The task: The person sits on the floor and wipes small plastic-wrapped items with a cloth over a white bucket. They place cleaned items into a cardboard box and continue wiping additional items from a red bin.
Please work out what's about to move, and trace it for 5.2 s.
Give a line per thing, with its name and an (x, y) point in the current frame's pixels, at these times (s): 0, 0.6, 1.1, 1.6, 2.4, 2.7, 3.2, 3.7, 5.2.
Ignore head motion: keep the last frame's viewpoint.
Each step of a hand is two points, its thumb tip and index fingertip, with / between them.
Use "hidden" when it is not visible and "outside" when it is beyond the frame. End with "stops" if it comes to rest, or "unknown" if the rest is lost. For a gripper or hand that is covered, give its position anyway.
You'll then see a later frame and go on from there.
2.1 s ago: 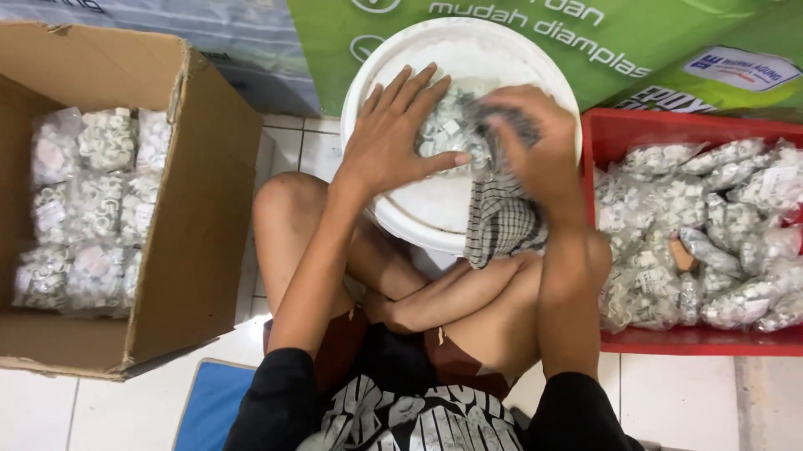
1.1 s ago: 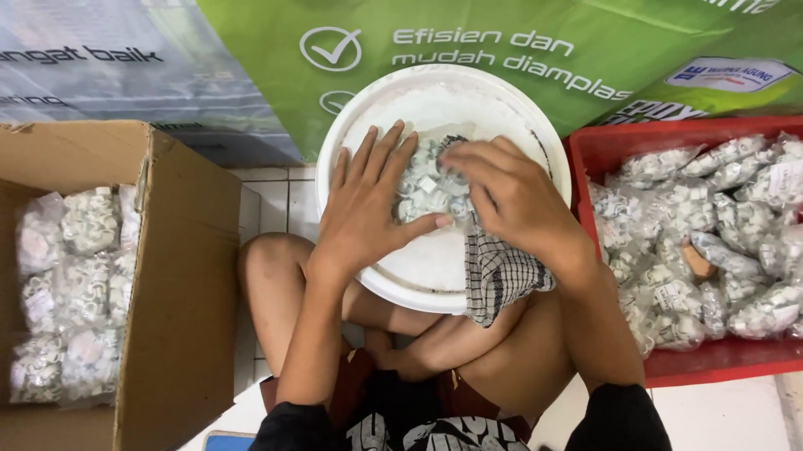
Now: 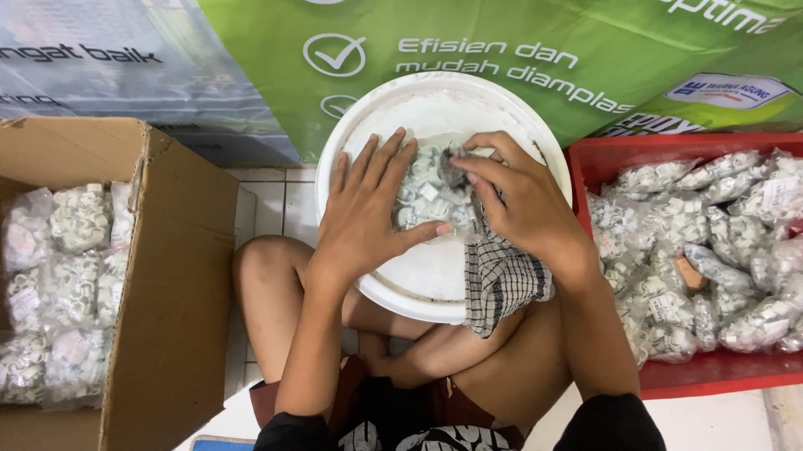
checkered cloth: (502, 261) (501, 267) (503, 267) (504, 266) (504, 266) (504, 270) (504, 273) (493, 282) (493, 295)
left hand: (448, 227)/(415, 141) (449, 232)/(417, 142) (451, 234)/(416, 141) (452, 235)/(419, 143) (452, 235)/(417, 146) (452, 233)/(417, 144) (451, 233)/(415, 144) (447, 234)/(415, 144) (430, 252)/(413, 152)
right hand: (477, 176)/(452, 162) (475, 175)/(449, 165) (484, 180)/(453, 163) (486, 170)/(450, 147) (490, 169)/(454, 148) (478, 189)/(439, 178) (480, 192)/(446, 177) (476, 230)/(446, 217) (423, 237)/(418, 242)

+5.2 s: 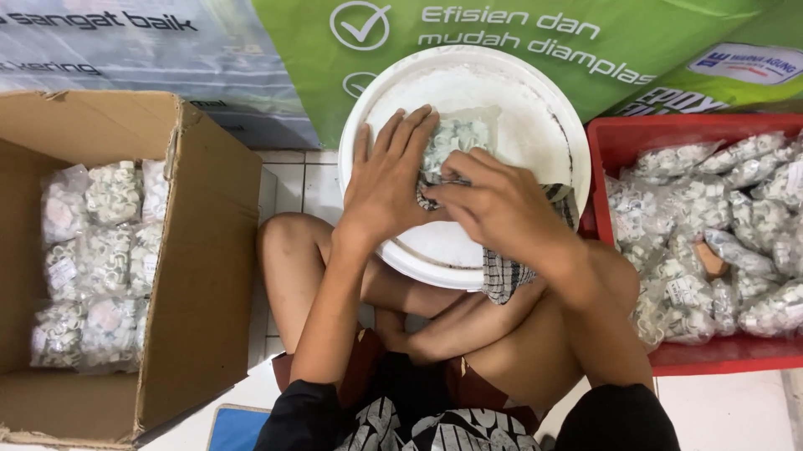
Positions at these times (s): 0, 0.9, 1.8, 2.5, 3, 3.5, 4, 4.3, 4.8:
checkered cloth: (512, 257) (507, 249) (504, 254) (506, 255) (506, 247) (512, 243) stops
left hand: (450, 220)/(435, 120) (460, 219)/(435, 117) (465, 209)/(436, 118) stops
right hand: (445, 201)/(439, 207) (465, 179)/(462, 177) (458, 175)/(455, 174) (443, 167)/(445, 174) (453, 182)/(458, 184) (469, 156)/(463, 148) (473, 147)/(468, 141) (479, 163)/(477, 160) (479, 158)/(475, 155)

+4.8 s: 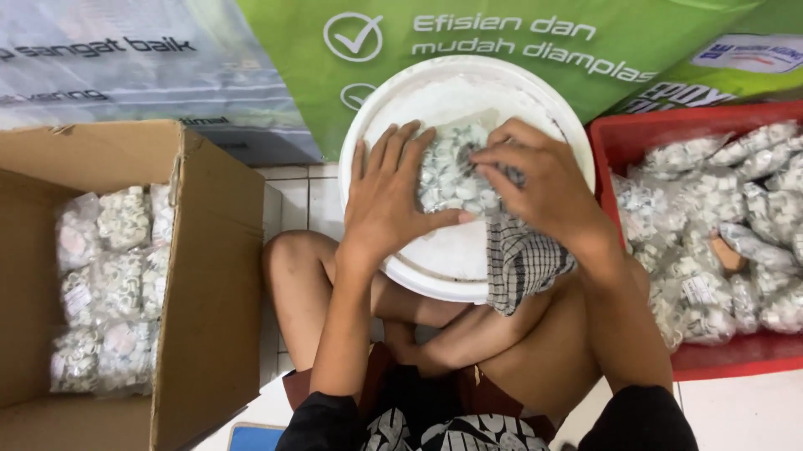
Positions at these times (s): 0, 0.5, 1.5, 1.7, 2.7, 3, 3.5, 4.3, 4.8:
checkered cloth: (519, 251) (520, 252) (523, 250) (525, 244) (533, 235) (531, 234) (527, 242) (521, 250) (523, 249)
left hand: (470, 222)/(435, 132) (468, 220)/(432, 132) (471, 221)/(434, 132) (471, 221)/(434, 132) (475, 220)/(434, 131) (473, 219)/(431, 128) (471, 220)/(421, 128) (471, 221)/(420, 127) (472, 221)/(414, 130)
right hand: (478, 169)/(474, 166) (474, 182)/(468, 178) (486, 172)/(486, 171) (487, 159)/(488, 158) (481, 145)/(481, 149) (472, 142)/(471, 144) (463, 148)/(457, 144) (452, 142)/(450, 135) (441, 151)/(433, 158)

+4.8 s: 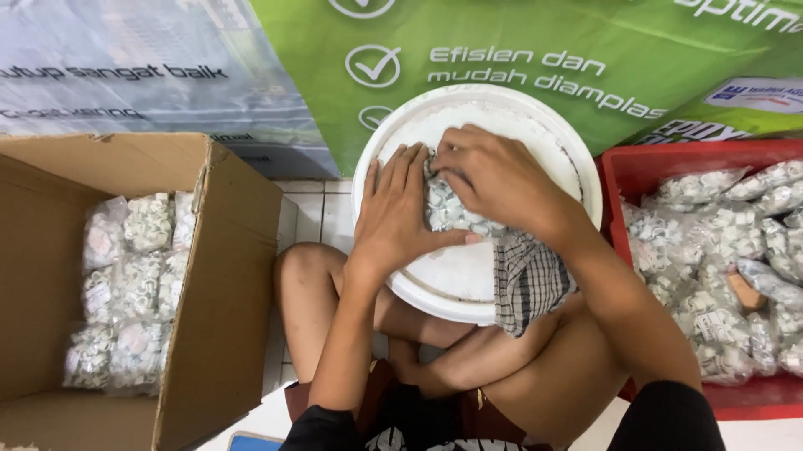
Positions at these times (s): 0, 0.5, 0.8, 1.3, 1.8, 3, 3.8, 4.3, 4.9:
clear bag of small white parts: (454, 200) (451, 201) (450, 200) (452, 193) (451, 193) (459, 184) stops
right hand: (450, 174)/(442, 179) (453, 174)/(449, 175) (448, 183)/(443, 186) (448, 196)/(443, 200) (457, 194)/(454, 196) (473, 218)/(462, 219) (470, 209)/(463, 208) (475, 195)/(470, 191) (480, 203)/(471, 200)

